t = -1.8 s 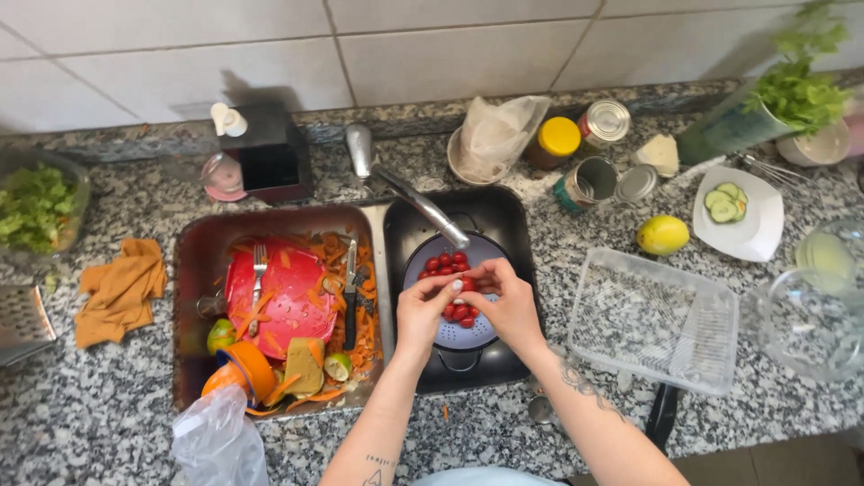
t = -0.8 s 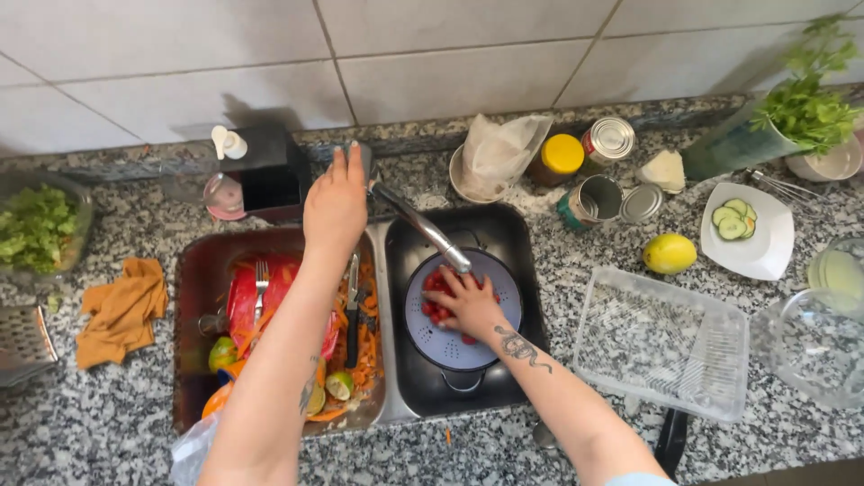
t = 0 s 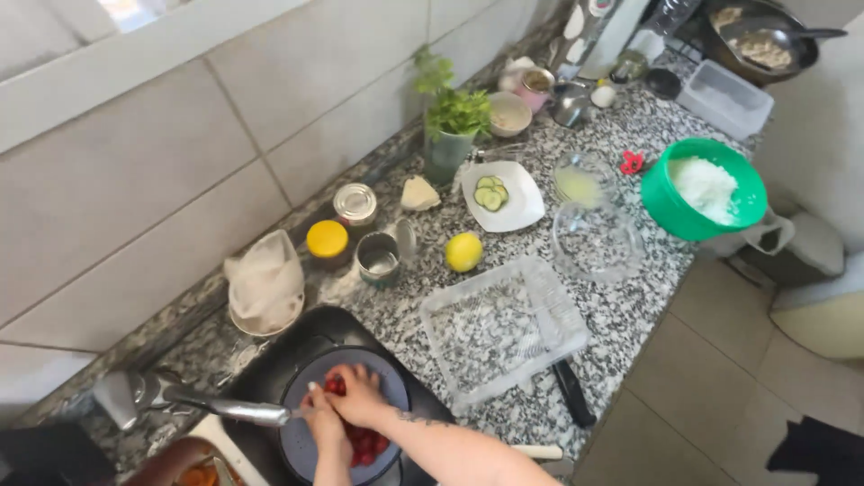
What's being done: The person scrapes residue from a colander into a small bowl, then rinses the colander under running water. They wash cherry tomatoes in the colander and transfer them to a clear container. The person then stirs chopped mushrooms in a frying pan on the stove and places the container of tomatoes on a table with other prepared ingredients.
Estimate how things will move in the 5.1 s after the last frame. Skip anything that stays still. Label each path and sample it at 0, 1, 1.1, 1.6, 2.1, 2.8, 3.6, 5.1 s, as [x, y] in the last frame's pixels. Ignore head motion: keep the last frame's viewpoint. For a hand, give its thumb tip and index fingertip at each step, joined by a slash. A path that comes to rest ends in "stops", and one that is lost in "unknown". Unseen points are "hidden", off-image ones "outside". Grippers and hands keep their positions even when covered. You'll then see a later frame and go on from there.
bunch of red cherry tomatoes: [350, 416] [338, 412] [337, 401] [345, 410] [342, 412] [351, 436] [339, 399] [324, 437]
left hand: [313, 386]/[319, 385] [311, 400]/[334, 394] [293, 402]/[317, 392] [321, 418]/[300, 417] [312, 414]/[314, 405] [313, 408]/[320, 407] [343, 436]/[312, 405] [251, 436]/[251, 433]
right hand: [328, 391]/[330, 374] [310, 412]/[312, 406] [308, 415]/[309, 407] [352, 395]/[357, 370] [330, 385]/[328, 386] [313, 396]/[318, 394] [362, 415]/[341, 375] [297, 410]/[296, 417]

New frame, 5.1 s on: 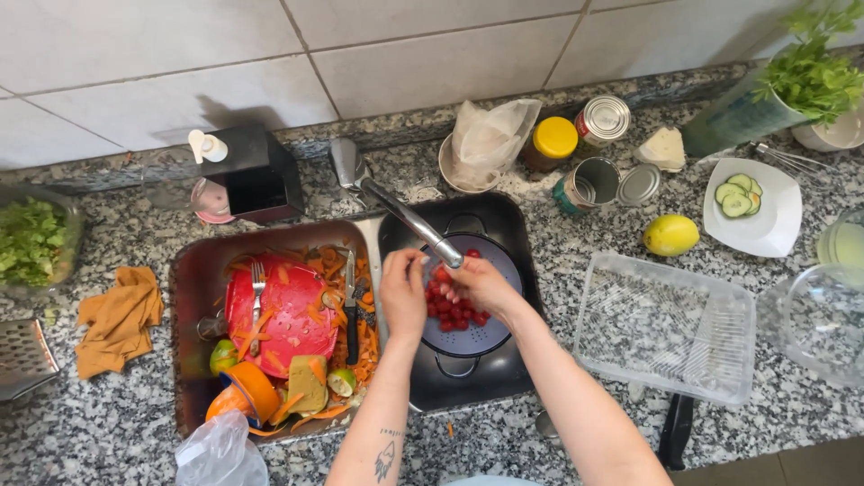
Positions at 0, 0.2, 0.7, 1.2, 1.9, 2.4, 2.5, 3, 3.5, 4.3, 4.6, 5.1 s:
bunch of red cherry tomatoes: [454, 300] [446, 296] [447, 295] [455, 299] [451, 287] [465, 272] [465, 279] [460, 302] [468, 289] [463, 281] [464, 299] [468, 282]
left hand: [419, 258]/[421, 256] [365, 267]/[363, 256] [423, 288]/[427, 276] [458, 281]/[455, 272] [365, 275]/[338, 250] [449, 314]/[441, 260] [453, 305]/[439, 259] [450, 271]/[436, 256] [453, 315]/[454, 278] [439, 266]/[441, 253] [452, 273]/[441, 262] [450, 322]/[458, 270]
right hand: [447, 265]/[442, 269] [454, 276]/[460, 274] [453, 293]/[458, 279] [462, 273]/[459, 272] [452, 323]/[432, 280] [465, 304]/[479, 251] [463, 297]/[473, 253] [465, 275]/[482, 254] [466, 329]/[474, 279] [476, 258]/[476, 259] [466, 267]/[473, 260] [477, 319]/[472, 269]

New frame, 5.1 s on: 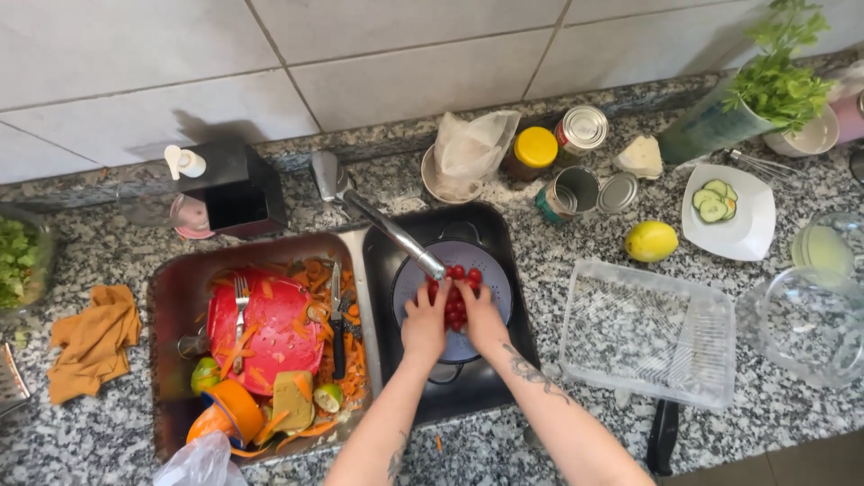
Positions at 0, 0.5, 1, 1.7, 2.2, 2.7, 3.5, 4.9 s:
bunch of red cherry tomatoes: [455, 297] [446, 300] [449, 291] [453, 293] [450, 321] [451, 299] [454, 295] [443, 306]
left hand: [439, 338]/[445, 286] [437, 321]/[424, 282] [450, 282]/[441, 278] [437, 276]/[434, 266] [434, 283]/[430, 282] [444, 352]/[443, 293] [445, 284]/[437, 275] [431, 278]/[432, 276]
right hand: [465, 334]/[459, 284] [451, 330]/[451, 282] [430, 277]/[430, 268] [436, 293]/[430, 284] [449, 281]/[449, 284] [463, 347]/[451, 287] [423, 273]/[423, 272] [428, 319]/[435, 293]

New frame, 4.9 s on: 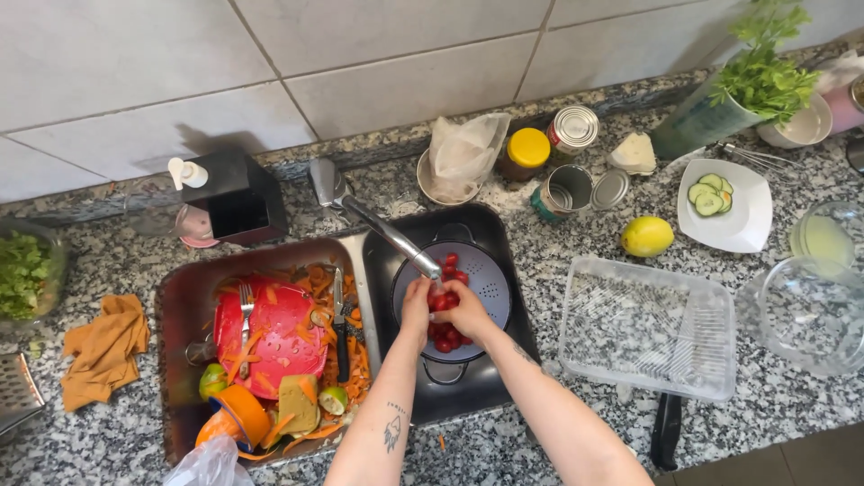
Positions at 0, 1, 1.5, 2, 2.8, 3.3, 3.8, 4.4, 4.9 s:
left hand: [433, 277]/[434, 275] [333, 285]/[321, 225] unknown
right hand: [430, 318]/[437, 292] [461, 396]/[443, 393] outside outside outside outside outside outside outside

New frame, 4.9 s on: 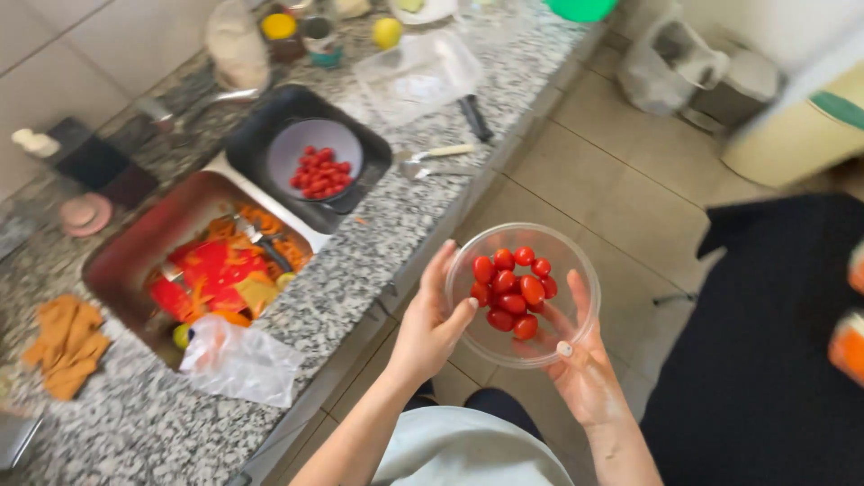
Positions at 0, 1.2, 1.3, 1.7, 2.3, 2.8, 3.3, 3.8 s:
round clear plastic container: [522, 294] [304, 42] [320, 51] [366, 37] [392, 23] [388, 26] stops
bunch of red cherry tomatoes: [320, 173] [320, 173] [320, 173] [320, 173] [322, 159] [322, 156] [307, 136] [285, 113]
left hand: [464, 303]/[460, 247] [211, 145]/[191, 141] [173, 114]/[137, 89] [172, 104]/[140, 72] [328, 139]/[328, 129] [326, 153]/[327, 143] [316, 155]/[320, 138] [165, 99]/[134, 52]
right hand: [556, 347]/[570, 275] [311, 57]/[320, 10] [330, 38]/[347, 16] [384, 13]/[385, 22] outside/[407, 6] outside/[403, 9] stops

